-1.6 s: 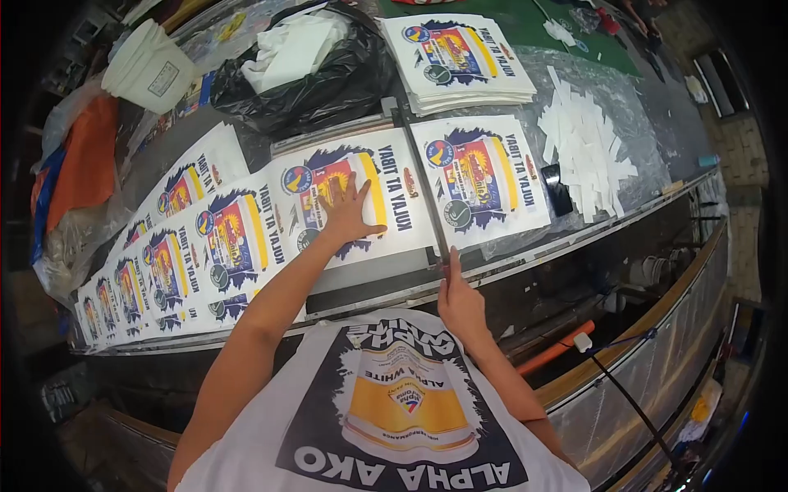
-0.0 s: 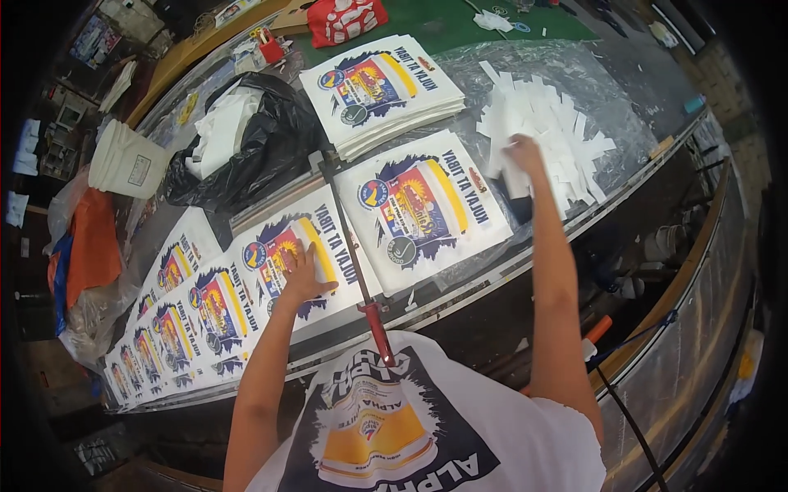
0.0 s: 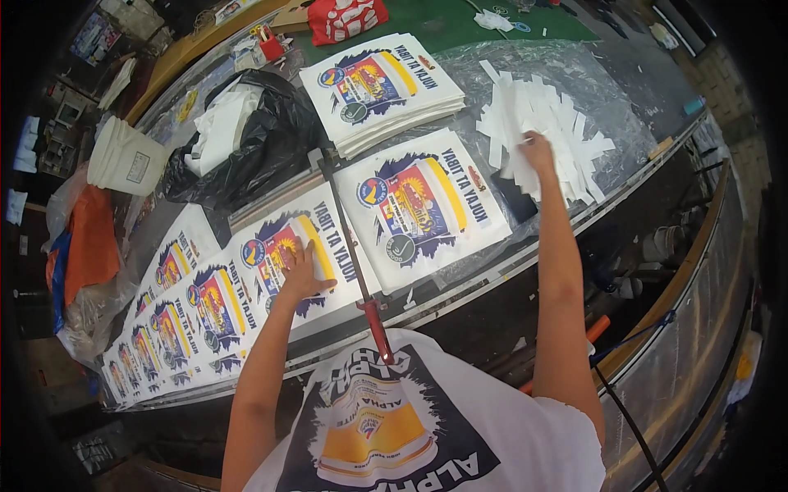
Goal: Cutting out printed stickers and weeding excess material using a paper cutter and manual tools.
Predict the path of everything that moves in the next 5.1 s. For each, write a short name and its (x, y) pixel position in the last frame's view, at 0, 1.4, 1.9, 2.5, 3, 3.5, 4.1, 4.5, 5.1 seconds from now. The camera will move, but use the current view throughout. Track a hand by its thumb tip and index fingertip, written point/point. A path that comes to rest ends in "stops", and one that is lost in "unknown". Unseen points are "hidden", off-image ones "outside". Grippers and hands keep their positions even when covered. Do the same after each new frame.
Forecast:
paper cutter blade arm with red handle: (353, 261) (348, 256) (365, 251) (372, 242) (372, 242) (384, 249) (376, 243) stops
long printed sticker strip: (215, 305) (208, 300) (203, 303) (212, 307) (252, 270) (232, 284) (214, 296) (220, 304) (259, 271)
left hand: (335, 286)/(308, 242) (358, 279)/(333, 232) (360, 277)/(334, 231) (379, 283)/(353, 238) (354, 280)/(328, 233) unknown
right hand: (510, 150)/(519, 139) (375, 325)/(389, 281) (398, 324)/(411, 295) (405, 235)/(408, 238) (451, 230)/(461, 213) (398, 326)/(414, 288) (412, 271)/(408, 261) (393, 242)/(399, 242) (457, 215)/(469, 191)

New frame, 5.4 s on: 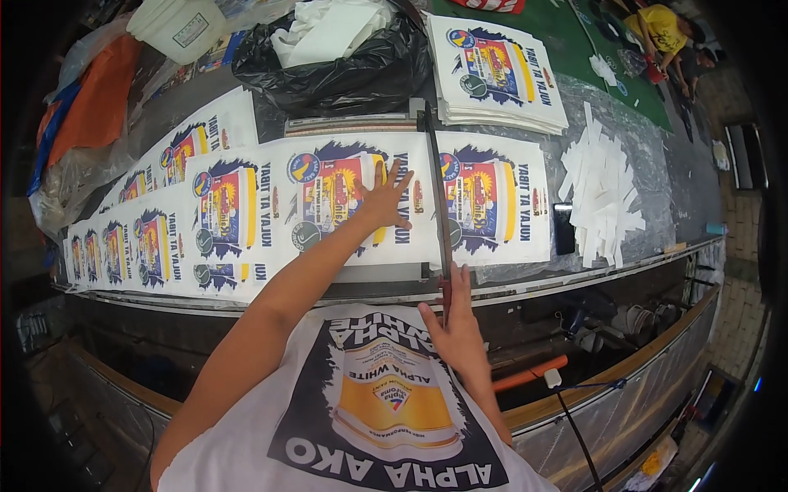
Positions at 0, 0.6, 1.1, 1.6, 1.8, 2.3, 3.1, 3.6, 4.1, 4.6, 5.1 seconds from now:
long printed sticker strip: (330, 199) (309, 207) (293, 214) (404, 199) (406, 200) (346, 202) (368, 207) (487, 202) stops
right hand: (430, 300)/(463, 262) (440, 303)/(459, 271) (440, 218)/(441, 217) (549, 216)/(556, 212) (479, 269)/(500, 240) (426, 296)/(445, 270) (454, 215)/(458, 198) (548, 211)/(551, 197) (546, 222)/(550, 212) (458, 302)/(456, 295) (319, 272)/(315, 265)

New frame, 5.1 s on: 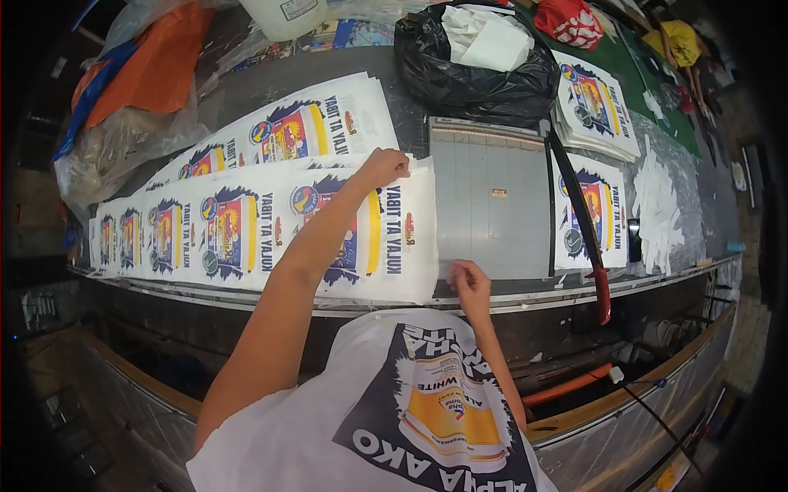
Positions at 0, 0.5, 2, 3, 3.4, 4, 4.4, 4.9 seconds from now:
long printed sticker strip: (232, 229) (233, 218) (238, 208) (229, 230) (229, 235) (213, 230) stops
left hand: (409, 174)/(402, 170) (392, 163)/(393, 161) (367, 131)/(364, 131) (263, 189)/(237, 180) (214, 231)/(196, 237) (357, 184)/(358, 161) (386, 180)/(382, 176) (365, 174)/(363, 174)
right hand: (459, 269)/(454, 262) (430, 242)/(443, 223) (413, 236)/(410, 238) (425, 242)/(432, 231) (421, 245)/(425, 235) (402, 247)/(402, 247) (399, 246)/(398, 245) (397, 241)/(400, 235)

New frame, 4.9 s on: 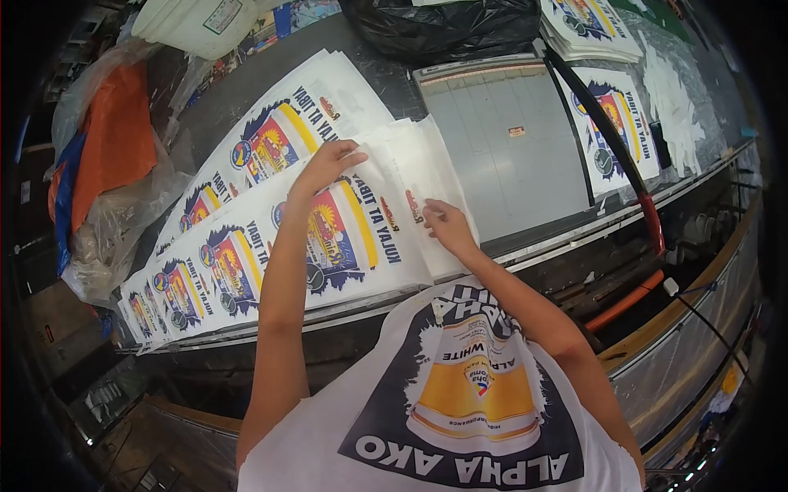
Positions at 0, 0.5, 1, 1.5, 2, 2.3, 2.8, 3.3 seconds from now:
left hand: (365, 156)/(362, 156) (364, 152)/(363, 150) (387, 160)/(380, 151) (400, 147)/(395, 140) stops
right hand: (423, 214)/(424, 205) (396, 217)/(402, 212) (417, 208)/(418, 209) (441, 198)/(442, 199) (437, 204)/(441, 208) (436, 205)/(441, 210) (434, 210)/(440, 215) (434, 212)/(437, 209)

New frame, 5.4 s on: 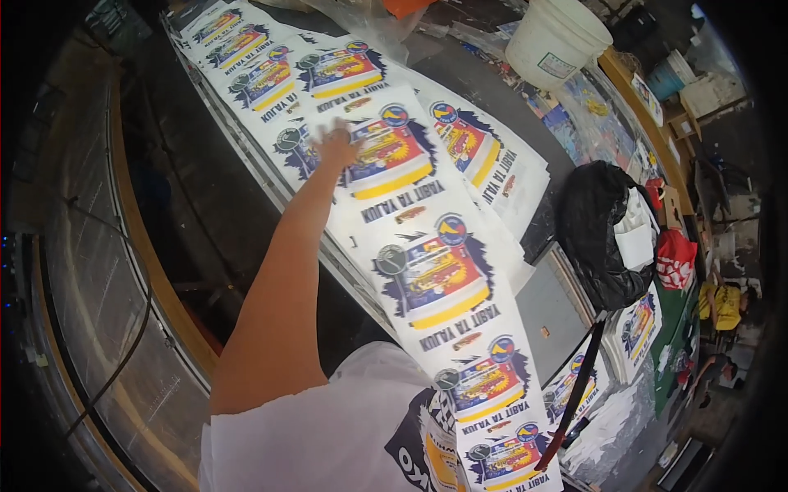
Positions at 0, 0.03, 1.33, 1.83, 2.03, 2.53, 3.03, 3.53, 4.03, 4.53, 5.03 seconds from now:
paper cutter blade arm with red handle: (574, 400) (574, 400) (574, 400) (574, 400) (574, 400) (574, 400) (574, 400) (569, 390) (554, 381) (566, 403) (565, 399)
long printed sticker strip: (412, 215) (413, 215) (432, 273) (421, 260) (445, 295) (443, 251) (469, 255) (479, 256) stops
left hand: (362, 135)/(338, 117) (357, 134)/(330, 120) (453, 223)/(467, 205) (371, 126)/(381, 118) (327, 73)/(333, 57) (462, 269)/(488, 233) (502, 348)/(529, 306) (504, 347)/(531, 304) (504, 345)/(530, 301) (499, 335)/(529, 295) (503, 341)/(528, 296)
right hand: (523, 481)/(523, 483) (522, 482)/(523, 485) outside outside (529, 444)/(529, 445) (543, 374)/(548, 377) (565, 389)/(575, 386) (521, 430)/(545, 422) (500, 421)/(524, 415) (536, 428)/(543, 416) (522, 377)/(532, 373)

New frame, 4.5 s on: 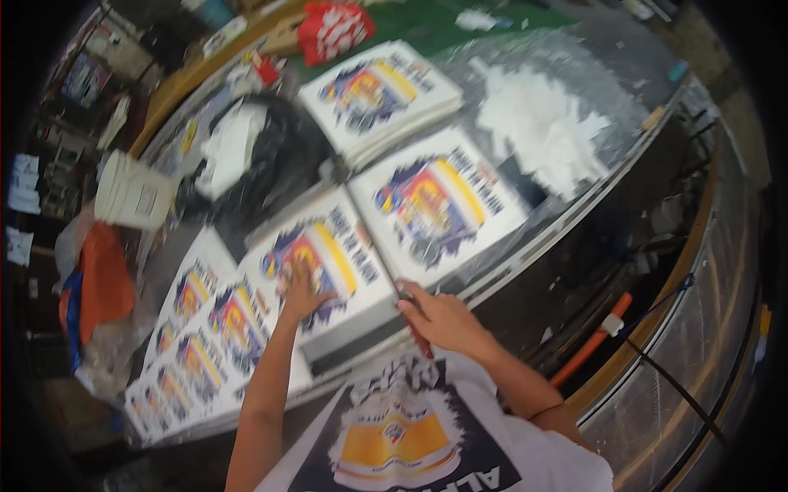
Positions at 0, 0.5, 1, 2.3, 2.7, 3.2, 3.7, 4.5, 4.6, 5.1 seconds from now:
paper cutter blade arm with red handle: (379, 258) (379, 255) (379, 255) (379, 255) (379, 255) (382, 250) (382, 258) (399, 248) stops
long printed sticker strip: (238, 326) (240, 324) (240, 324) (270, 323) (265, 319) (252, 324) (239, 330) (311, 294) (313, 294) (272, 315)
thin white offcut strip: hidden (388, 235) (501, 149) hidden hidden hidden hidden hidden hidden hidden
left hand: (335, 296)/(303, 257) (339, 296)/(304, 259) (339, 296)/(303, 259) (360, 292)/(327, 254) (353, 283)/(322, 242) unknown
right hand: (410, 303)/(409, 280) (402, 266)/(404, 251) (506, 168)/(513, 155) (505, 182)/(512, 174) (416, 294)/(424, 253) (420, 325)/(427, 284) (424, 310)/(420, 283) (500, 171)/(505, 167) (495, 171)/(504, 158) (403, 328)/(415, 278)

